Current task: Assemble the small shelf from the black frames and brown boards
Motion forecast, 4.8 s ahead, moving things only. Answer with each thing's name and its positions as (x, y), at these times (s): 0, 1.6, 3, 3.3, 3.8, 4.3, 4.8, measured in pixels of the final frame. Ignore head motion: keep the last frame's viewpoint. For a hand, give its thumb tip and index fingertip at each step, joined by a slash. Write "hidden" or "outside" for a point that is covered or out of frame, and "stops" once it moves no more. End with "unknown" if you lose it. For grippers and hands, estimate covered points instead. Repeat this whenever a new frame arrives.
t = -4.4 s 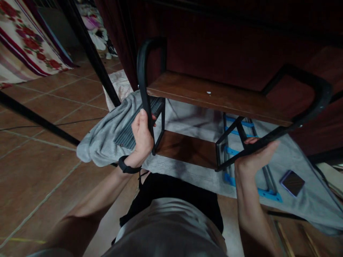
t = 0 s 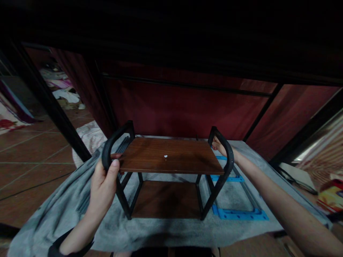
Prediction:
right hand: (209, 143)/(213, 146) (213, 145)/(216, 151) (213, 144)/(216, 146) (212, 144)/(214, 148) (222, 161)/(223, 165) (216, 202)/(217, 206) unknown

